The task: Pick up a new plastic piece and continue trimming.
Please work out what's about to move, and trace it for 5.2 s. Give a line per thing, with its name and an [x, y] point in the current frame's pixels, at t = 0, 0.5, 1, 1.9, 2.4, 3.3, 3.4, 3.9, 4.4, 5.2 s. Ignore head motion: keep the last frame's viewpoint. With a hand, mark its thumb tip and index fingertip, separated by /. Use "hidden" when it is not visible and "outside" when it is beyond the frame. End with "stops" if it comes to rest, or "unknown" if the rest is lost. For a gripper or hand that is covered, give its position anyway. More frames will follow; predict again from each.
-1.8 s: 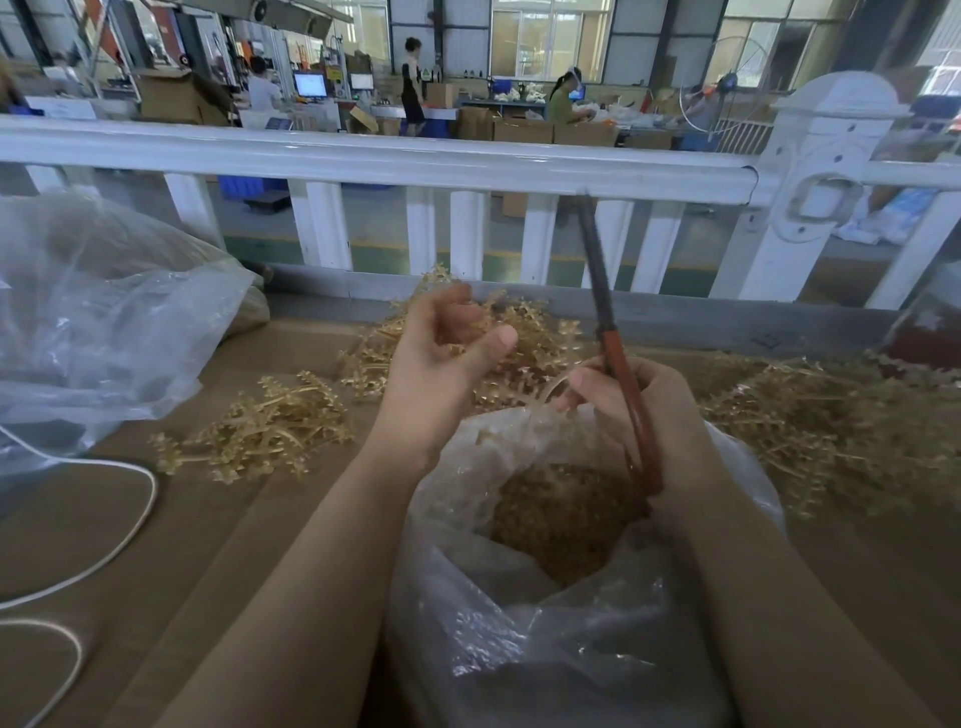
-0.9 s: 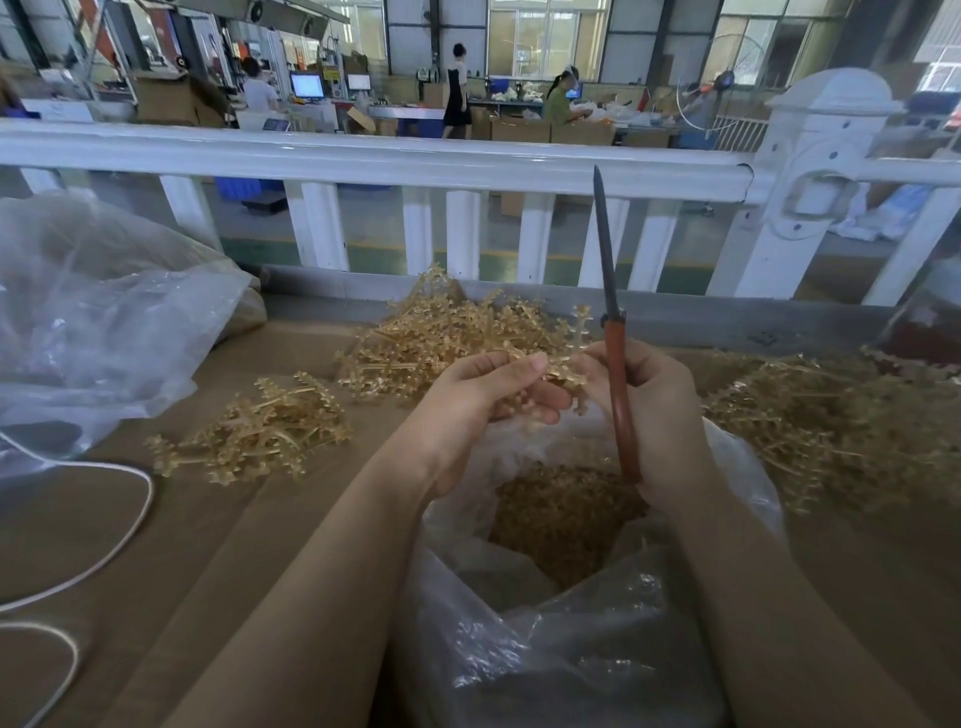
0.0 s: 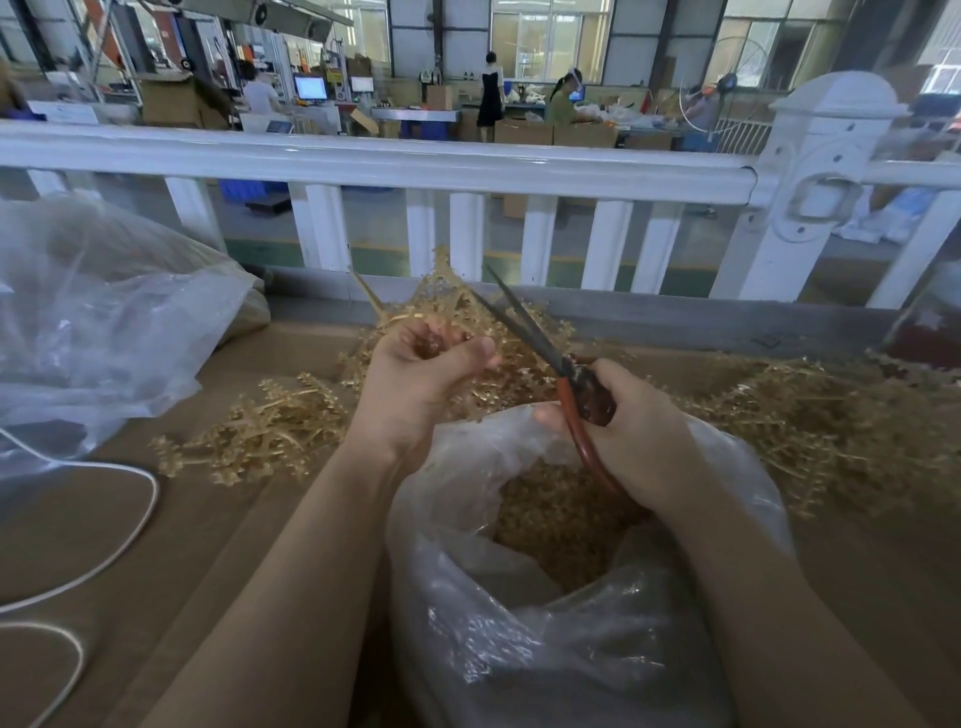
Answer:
red-handled scissors: [565, 369] [553, 382] [554, 383] [556, 380] [556, 383] [558, 385] [560, 385] [561, 383] [587, 353] [573, 355]
golden plastic sprig: [435, 312] [429, 304] [428, 305] [434, 312] [443, 312] [445, 327] [443, 327] [443, 318] [525, 364] [514, 365]
left hand: [492, 352]/[472, 352] [495, 356]/[481, 346] [496, 356]/[481, 350] [505, 364]/[499, 345] [490, 351]/[497, 351] [499, 369]/[501, 355] [495, 366]/[497, 358] [487, 358]/[492, 355] [534, 402]/[537, 388] [513, 370]/[514, 375]
right hand: [529, 408]/[557, 390] [522, 422]/[551, 389] [523, 427]/[561, 403] [535, 419]/[567, 397] [533, 427]/[565, 405] [532, 419]/[579, 408] [537, 415]/[581, 410] [542, 416]/[574, 407] [551, 384]/[567, 400] [533, 399]/[560, 383]

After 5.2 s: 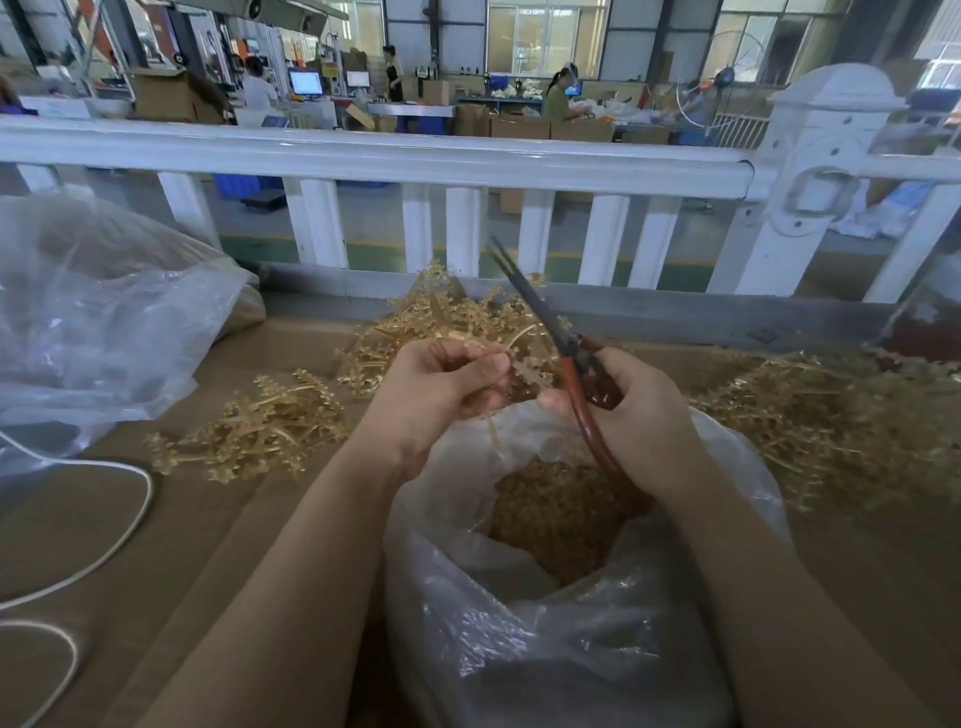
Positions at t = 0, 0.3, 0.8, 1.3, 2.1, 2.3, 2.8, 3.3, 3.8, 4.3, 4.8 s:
red-handled scissors: [569, 350] [555, 375] stops
golden plastic sprig: [510, 360] [474, 358] [475, 363] [467, 349] [465, 340] [469, 350] [480, 358] stops
left hand: [509, 366]/[510, 371] [488, 362]/[494, 367] [479, 362]/[489, 360] [486, 348]/[488, 354] [475, 345]/[477, 348] [482, 354]/[488, 357] [496, 355]/[502, 352] [491, 364]/[495, 366] [481, 353]/[496, 355] [486, 356]/[489, 360] [479, 351]/[485, 354]
right hand: [530, 395]/[557, 378] [519, 421]/[564, 393] [514, 423]/[570, 409] [521, 416]/[569, 403] [523, 416]/[562, 393] [524, 416]/[566, 390] [525, 416]/[566, 396] [521, 416]/[560, 400] [528, 414]/[568, 400] [525, 423]/[567, 414] [542, 407]/[565, 405]

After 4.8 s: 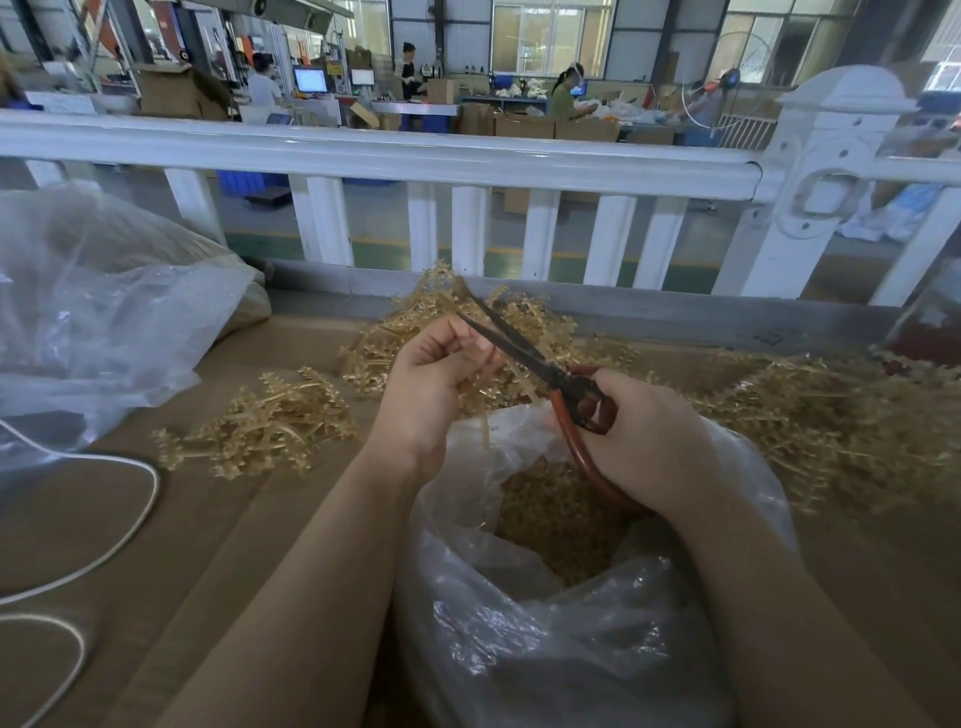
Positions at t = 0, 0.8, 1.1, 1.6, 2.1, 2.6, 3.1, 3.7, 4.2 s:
red-handled scissors: [559, 380] [560, 380] [560, 381] [570, 360] [589, 344] [645, 318] [592, 344] [557, 371] [555, 371]
golden plastic sprig: [486, 354] [492, 354] [494, 357] [510, 363] [540, 368] [581, 346] [516, 352] [491, 338] [488, 337]
left hand: [486, 350]/[492, 352] [501, 359]/[506, 358] [504, 357]/[517, 336] [512, 360]/[517, 370] [527, 355]/[527, 352] [551, 399]/[563, 403] [506, 351]/[513, 341] [494, 341]/[498, 320] [493, 344]/[496, 330]
right hand: [549, 407]/[571, 404] [557, 398]/[578, 409] [554, 401]/[579, 420] [538, 389]/[553, 406] [549, 387]/[561, 395] [594, 351]/[593, 363] [556, 373]/[574, 376] [530, 411]/[575, 399] [530, 412]/[584, 411]

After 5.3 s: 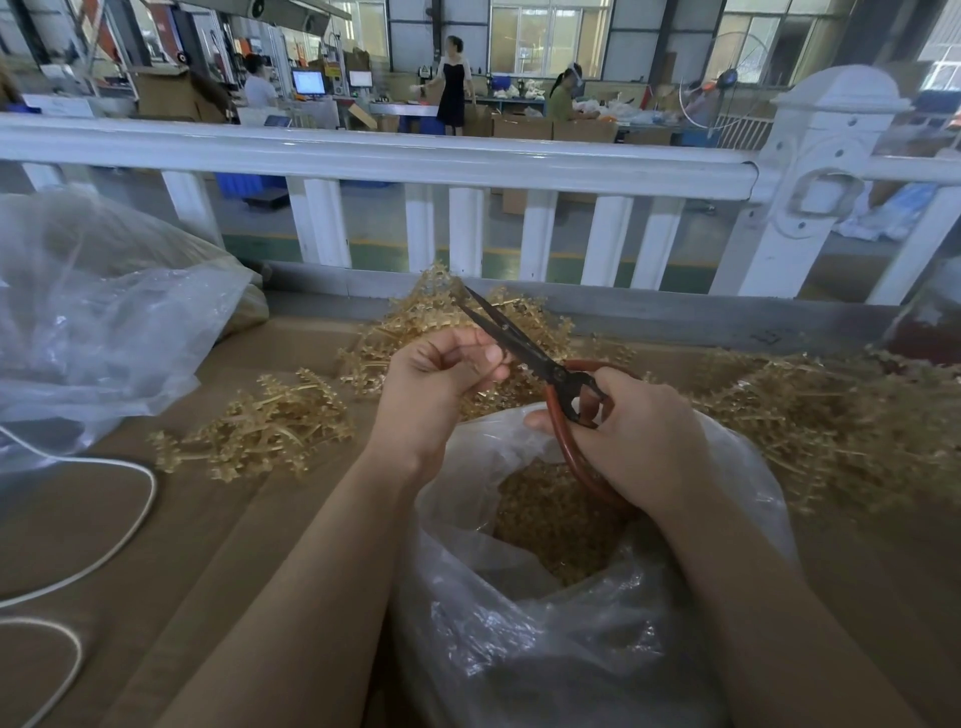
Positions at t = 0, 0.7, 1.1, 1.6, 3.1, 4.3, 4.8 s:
red-handled scissors: [557, 375] [554, 378] [556, 379] [557, 376] [575, 353] [559, 370] [561, 372]
golden plastic sprig: [480, 336] [473, 332] [472, 329] [473, 329] [544, 377] [492, 343] [489, 343]
left hand: [495, 358]/[501, 349] [496, 367]/[508, 355] [501, 368]/[503, 362] [504, 367]/[504, 362] [553, 404]/[554, 392] [494, 349]/[509, 354] [488, 351]/[495, 352]
right hand: [529, 414]/[571, 402] [526, 415]/[563, 397] [529, 417]/[554, 396] [534, 416]/[570, 407] [541, 389]/[548, 395] [531, 408]/[581, 399] [538, 407]/[587, 408]

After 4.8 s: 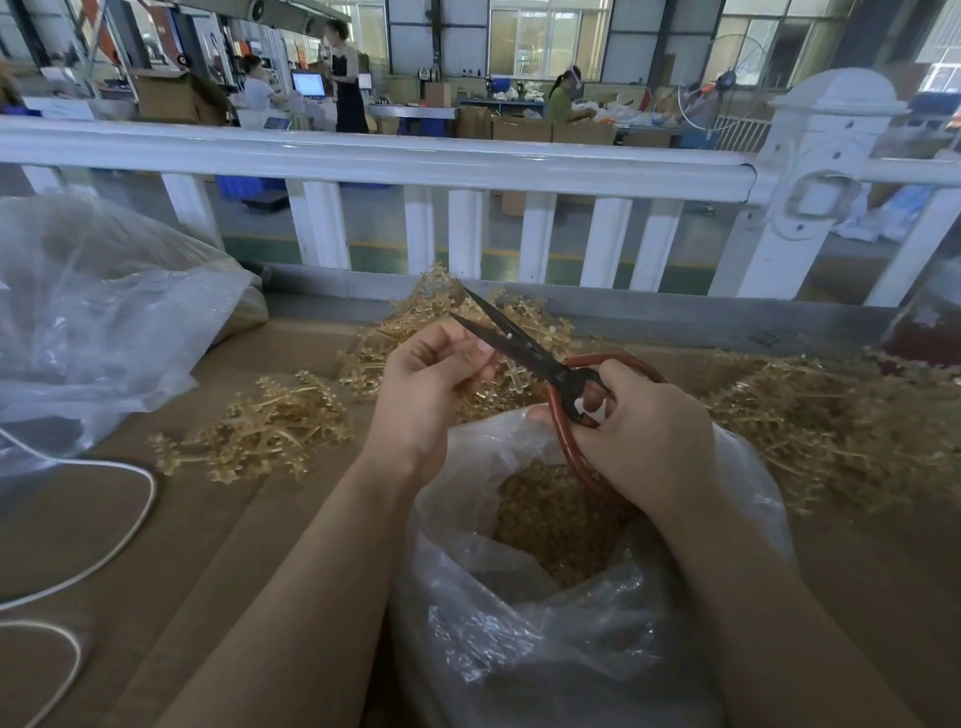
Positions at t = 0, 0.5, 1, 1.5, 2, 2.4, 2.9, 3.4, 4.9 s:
red-handled scissors: [559, 374] [559, 377] [555, 379] [555, 377] [556, 382] [554, 382] [558, 378] [559, 381] [576, 359]
golden plastic sprig: [486, 345] [496, 350] [499, 342] [502, 340] [495, 361] [496, 361] [507, 367] [507, 368] [474, 368]
left hand: [486, 353]/[492, 354] [485, 365]/[493, 360] [493, 370]/[501, 360] [503, 368]/[514, 360] [481, 342]/[499, 353] [480, 347]/[503, 353] [495, 355]/[517, 364] [495, 357]/[514, 361] [441, 341]/[450, 353]
right hand: [536, 409]/[585, 410] [528, 408]/[574, 392] [527, 410]/[571, 393] [527, 411]/[567, 400] [532, 412]/[564, 404] [534, 409]/[568, 400] [539, 412]/[583, 419] [554, 403]/[575, 402] [543, 396]/[573, 406]

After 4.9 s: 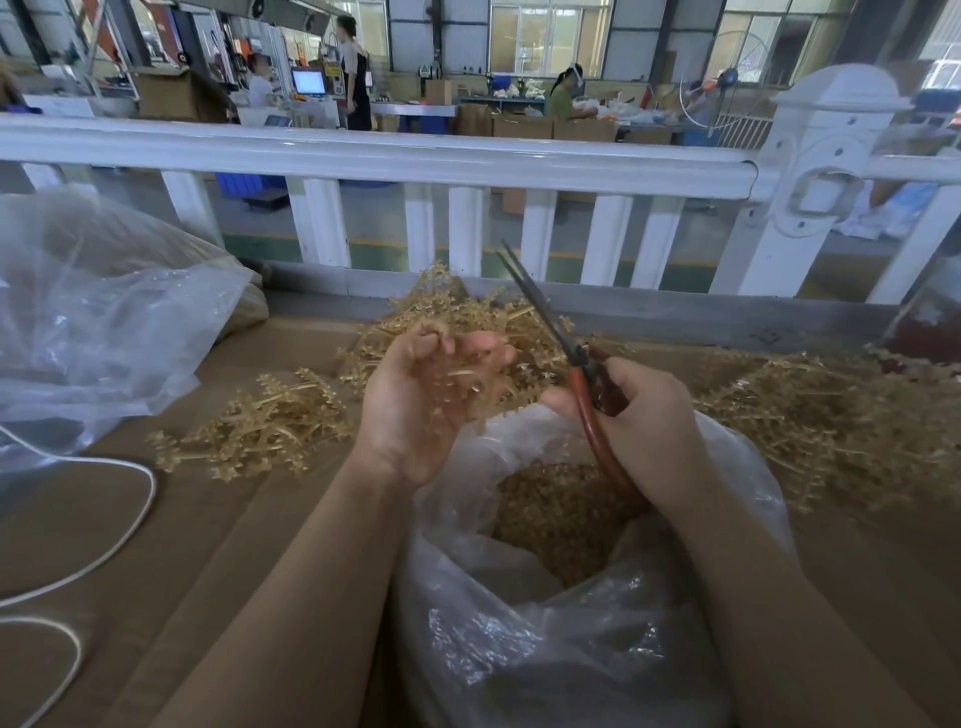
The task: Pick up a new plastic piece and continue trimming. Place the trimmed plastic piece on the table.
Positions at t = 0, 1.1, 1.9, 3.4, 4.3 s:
red-handled scissors: [577, 357] [593, 339] [581, 352] [565, 367] [583, 355]
golden plastic sprig: [475, 366] [458, 354] [294, 358] [279, 429] [279, 429]
golden plastic sprig: hidden hidden hidden [476, 378] [486, 332]
left hand: [441, 338]/[450, 351] [430, 333]/[433, 340] [229, 354]/[254, 336] [478, 409]/[502, 377] [442, 307]/[447, 312]
right hand: [543, 393]/[573, 404] [557, 365]/[564, 402] [548, 385]/[564, 401] [539, 394]/[560, 404] [551, 378]/[569, 399]

